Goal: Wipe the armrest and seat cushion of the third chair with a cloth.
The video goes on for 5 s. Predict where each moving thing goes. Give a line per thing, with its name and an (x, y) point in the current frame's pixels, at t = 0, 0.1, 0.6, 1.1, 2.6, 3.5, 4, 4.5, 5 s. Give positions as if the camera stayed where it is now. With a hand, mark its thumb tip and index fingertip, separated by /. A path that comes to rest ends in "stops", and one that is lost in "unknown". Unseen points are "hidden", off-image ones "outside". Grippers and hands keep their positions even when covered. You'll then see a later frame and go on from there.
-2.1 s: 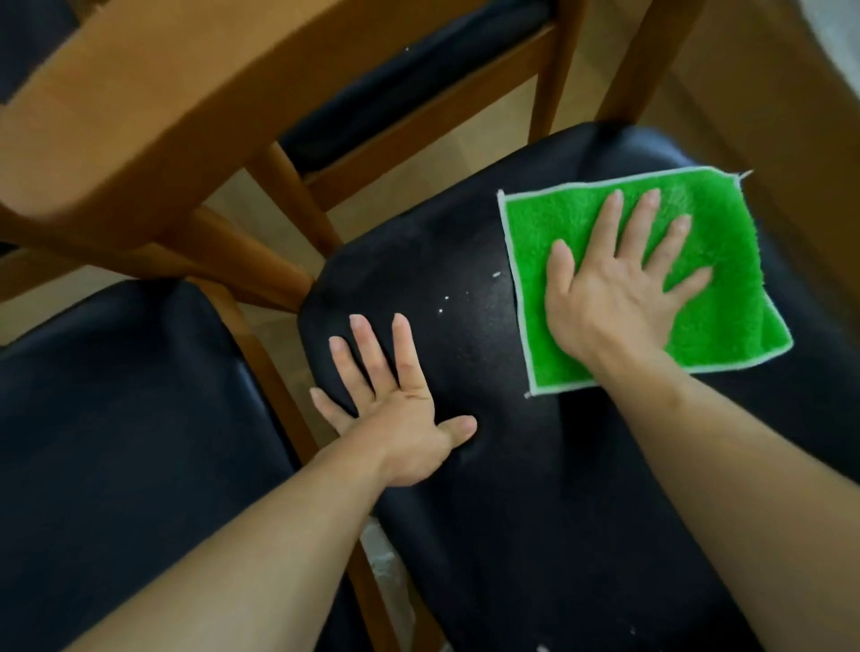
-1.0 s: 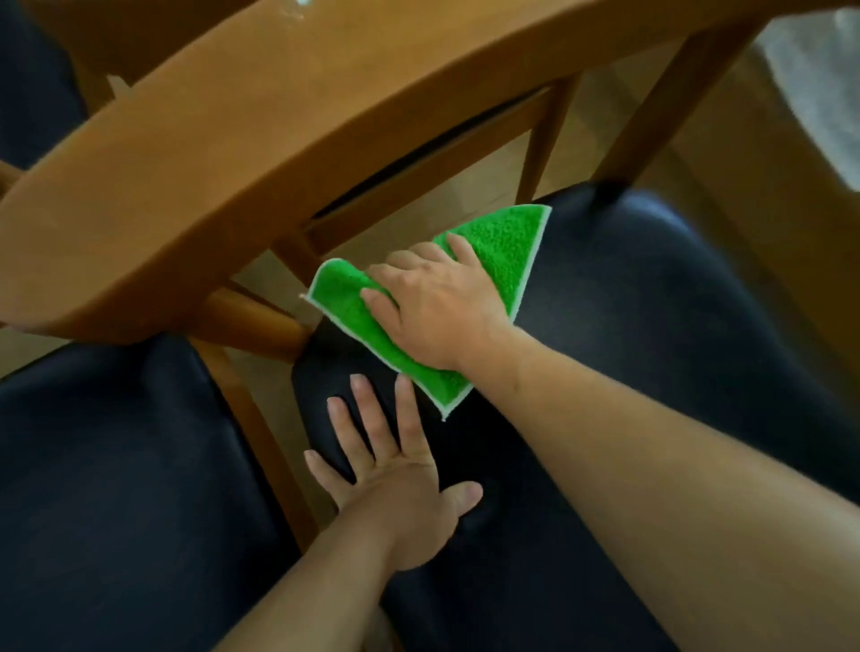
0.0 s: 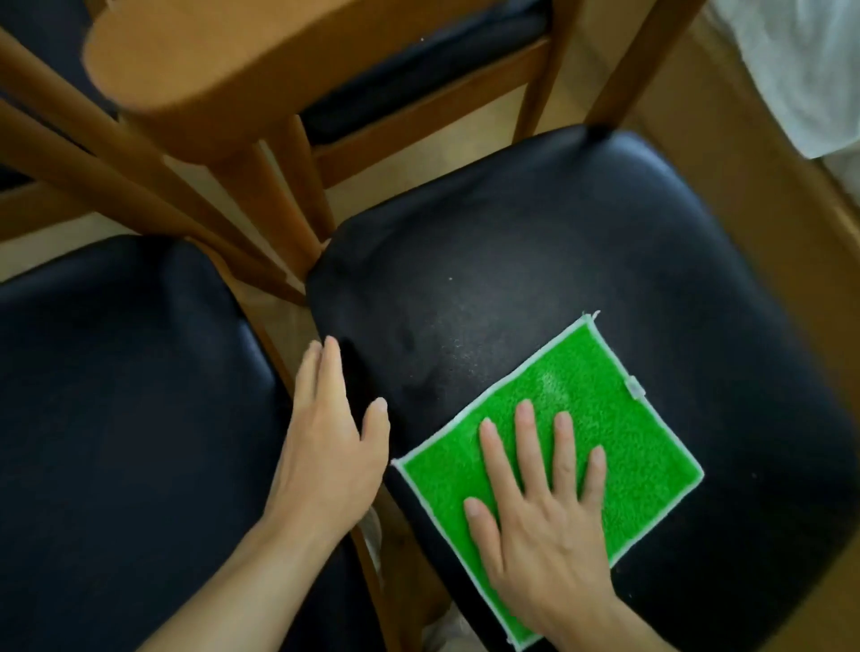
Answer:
green cloth with white trim: (548, 470) (548, 472) (498, 279) (453, 320) (455, 417) hidden hidden hidden (692, 497)
left hand: (381, 391)/(330, 324) (369, 387)/(341, 328) outside (393, 3)/outside (396, 31)/outside unknown
right hand: (470, 492)/(489, 427) (468, 494)/(483, 429) (410, 261)/(442, 209) (380, 362)/(371, 300) (392, 494)/(370, 426) unknown

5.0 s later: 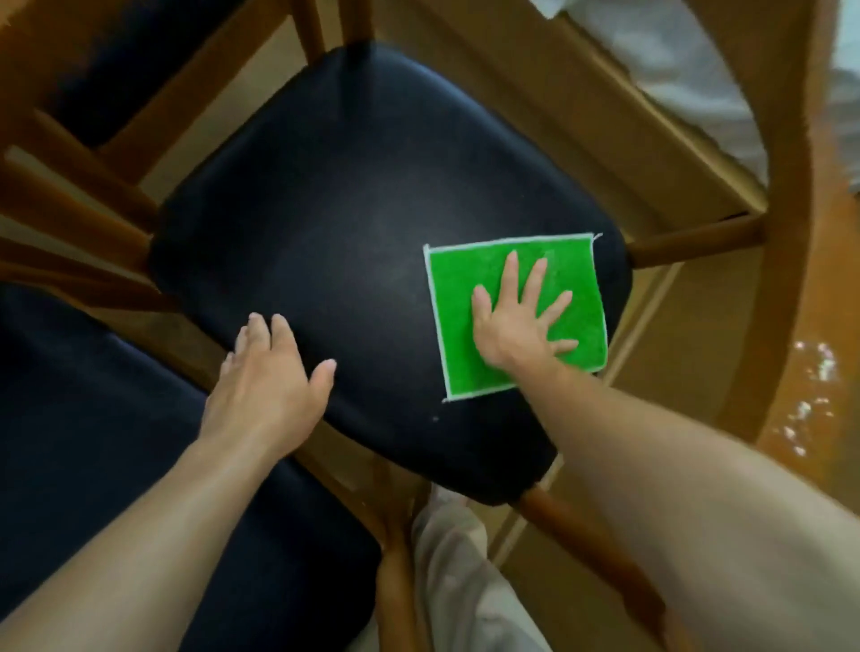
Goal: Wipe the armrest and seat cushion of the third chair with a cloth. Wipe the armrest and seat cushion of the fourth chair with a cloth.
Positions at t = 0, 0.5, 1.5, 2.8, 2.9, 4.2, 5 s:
green cloth with white trim: (517, 313) (454, 408) (543, 305) (567, 241) (568, 260) outside (793, 397)
left hand: (328, 355)/(268, 308) (347, 393)/(332, 335) (356, 396)/(333, 336) (371, 387)/(323, 351) (371, 386)/(320, 352) (761, 546)/(681, 500) (804, 588)/(676, 485)
right hand: (481, 284)/(513, 252) (403, 415)/(448, 379) (518, 283)/(556, 259) (548, 217)/(578, 196) (550, 246)/(575, 225) outside/(835, 427) (756, 397)/(807, 340)

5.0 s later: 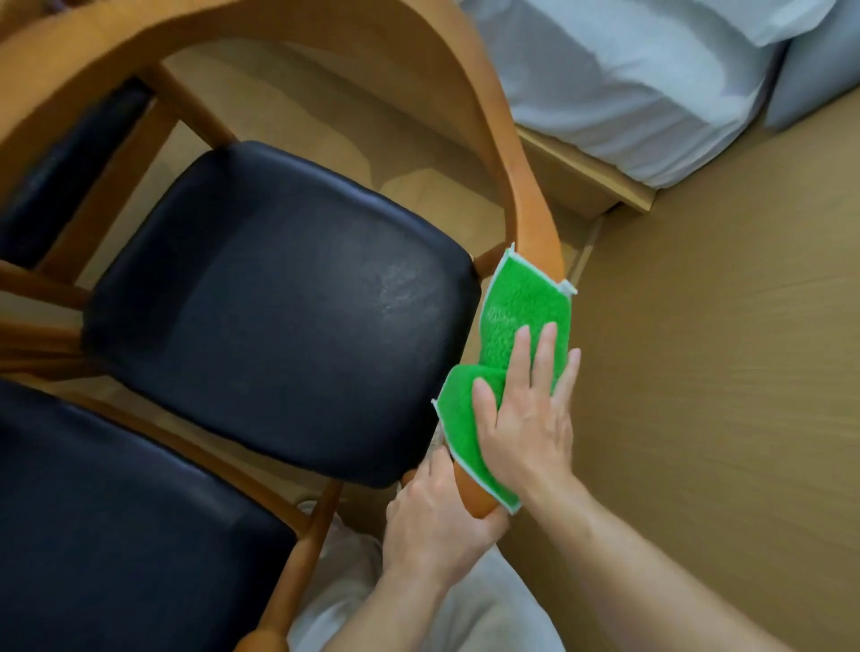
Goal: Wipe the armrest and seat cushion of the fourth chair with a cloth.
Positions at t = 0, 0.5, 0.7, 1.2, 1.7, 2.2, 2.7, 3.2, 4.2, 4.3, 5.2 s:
green cloth with white trim: (511, 374) (518, 244) (522, 266) (503, 375) (512, 214) (522, 305) (491, 164) (471, 113) (340, 23) (312, 25) (162, 42)
left hand: (517, 505)/(459, 448) (521, 502)/(458, 442) (522, 504)/(458, 441) (514, 506)/(462, 458) (522, 500)/(458, 442) (548, 438)/(487, 392) (572, 380)/(487, 349) (566, 371)/(490, 360) (517, 146)/(499, 171) (522, 141)/(494, 172) (392, 57)/(394, 86)
right hand: (478, 378)/(525, 330) (509, 233)/(552, 190) (507, 262)/(548, 216) (482, 382)/(539, 327) (505, 194)/(535, 183) (505, 314)/(551, 268) (482, 143)/(508, 134) (458, 104)/(485, 80) (299, 24)/outside (274, 28)/outside (160, 63)/(96, 38)

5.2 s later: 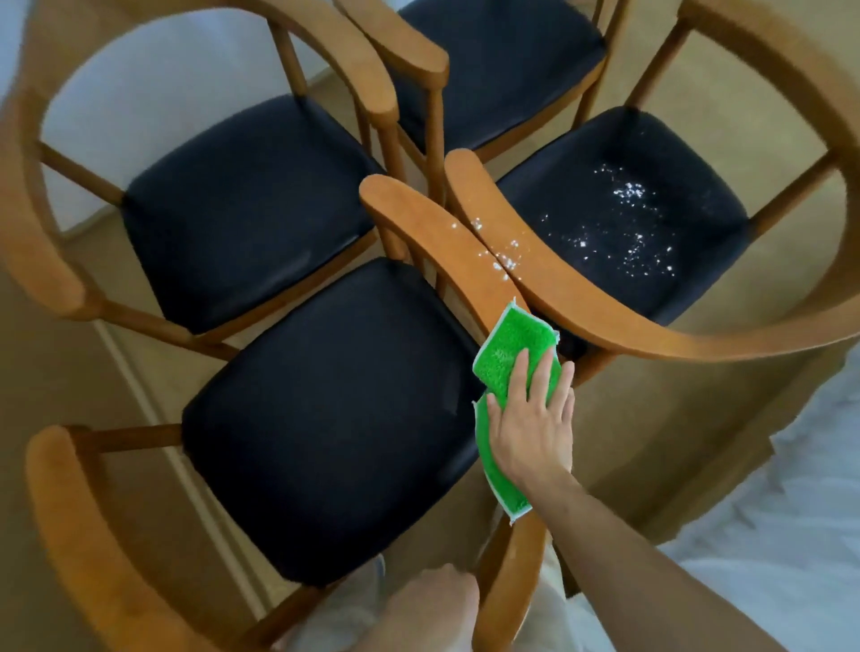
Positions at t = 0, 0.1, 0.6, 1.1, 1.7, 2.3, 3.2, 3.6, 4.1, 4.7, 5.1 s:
green cloth with white trim: (513, 401) (516, 376) (547, 254) (507, 264) (475, 236) (437, 199) (407, 214) (426, 234) (569, 145) (449, 184) (517, 289)
left hand: (454, 603)/(448, 591) (456, 573)/(445, 574) (564, 432)/(499, 390) (557, 350)/(489, 336) (550, 347)/(485, 342) (549, 339)/(481, 336) (547, 341)/(479, 339) (544, 344)/(480, 340) (547, 343)/(481, 341) (546, 343)/(480, 340) (543, 340)/(495, 342)
right hand: (491, 394)/(528, 356) (491, 376)/(520, 341) (536, 271)/(552, 228) (473, 275)/(478, 235) (448, 254)/(438, 218) (409, 218)/(394, 184) (387, 237)/(369, 198) (438, 255)/(418, 217) (574, 111)/(552, 151) (427, 207)/(416, 198) (518, 328)/(487, 310)

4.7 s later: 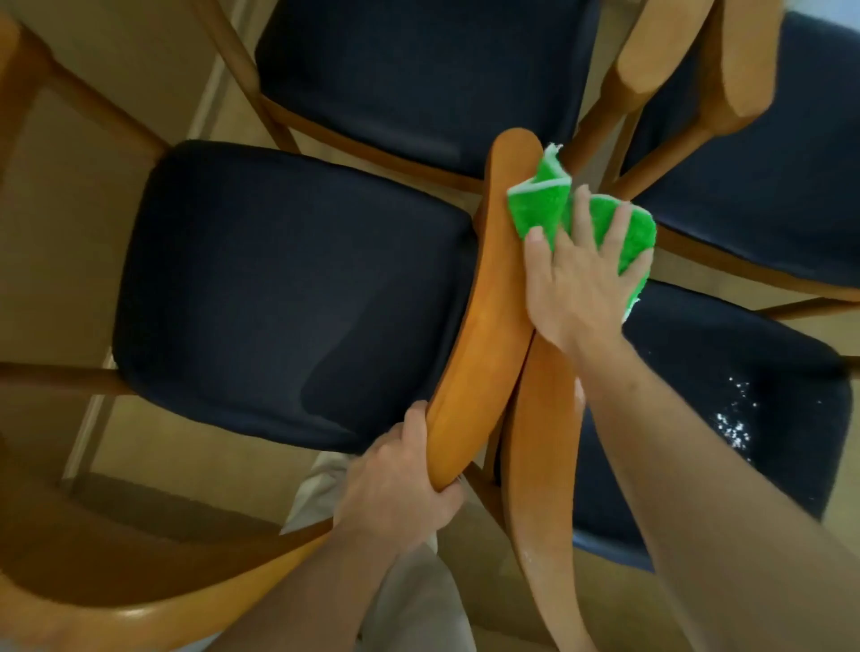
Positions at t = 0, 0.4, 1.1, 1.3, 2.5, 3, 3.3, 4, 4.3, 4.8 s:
green cloth with white trim: (585, 235) (504, 407) (523, 420) (514, 481) outside outside outside outside (822, 513) (742, 426)
left hand: (469, 473)/(425, 396) (467, 472)/(435, 412) (471, 481)/(428, 410) (466, 476)/(431, 417) (546, 518)/(550, 415) (585, 501)/(578, 444) (566, 499)/(567, 455) (565, 493)/(565, 458) (604, 403)/(609, 328) (613, 344)/(617, 262)
right hand: (534, 231)/(543, 208) (454, 440)/(458, 386) (481, 464)/(492, 408) (465, 511)/(476, 453) outside outside outside outside/(854, 621) outside/(838, 471) (717, 411)/(749, 398)

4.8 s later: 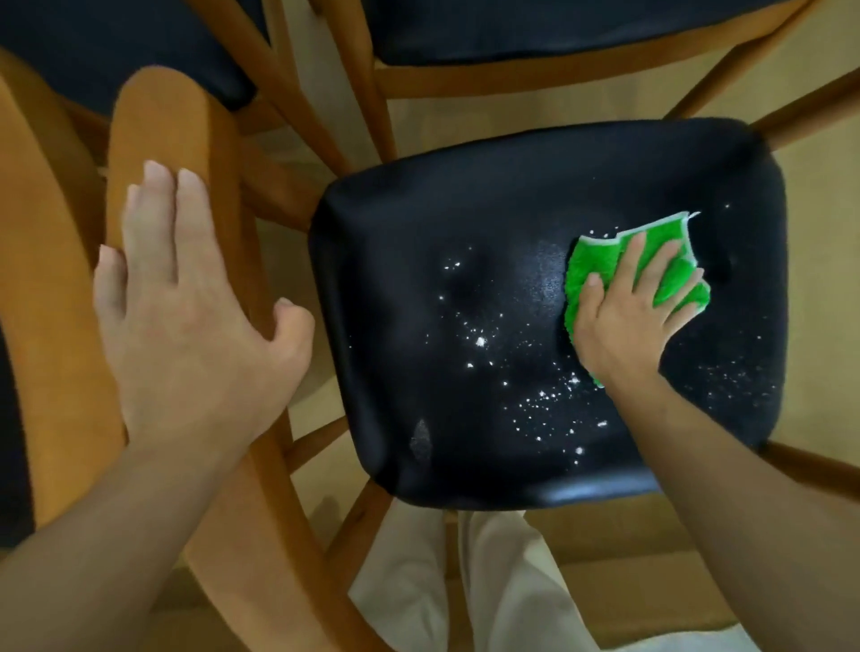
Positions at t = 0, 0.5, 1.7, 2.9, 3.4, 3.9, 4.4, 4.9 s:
green cloth with white trim: (632, 285) (552, 289) (360, 324) (447, 420) (475, 365) (710, 273) (509, 409) (567, 350)
left hand: (283, 291)/(171, 170) (276, 297)/(171, 174) (290, 301)/(191, 177) (288, 305)/(187, 177) (292, 294)/(186, 165) (443, 318)/(384, 205) (524, 282)/(397, 247) (538, 290)/(403, 249)
right hand: (590, 280)/(633, 242) (524, 301)/(531, 246) (327, 354)/(317, 295) (439, 448)/(424, 403) (446, 401)/(451, 344) (666, 268)/(722, 229) (488, 431)/(503, 379) (529, 377)/(562, 332)

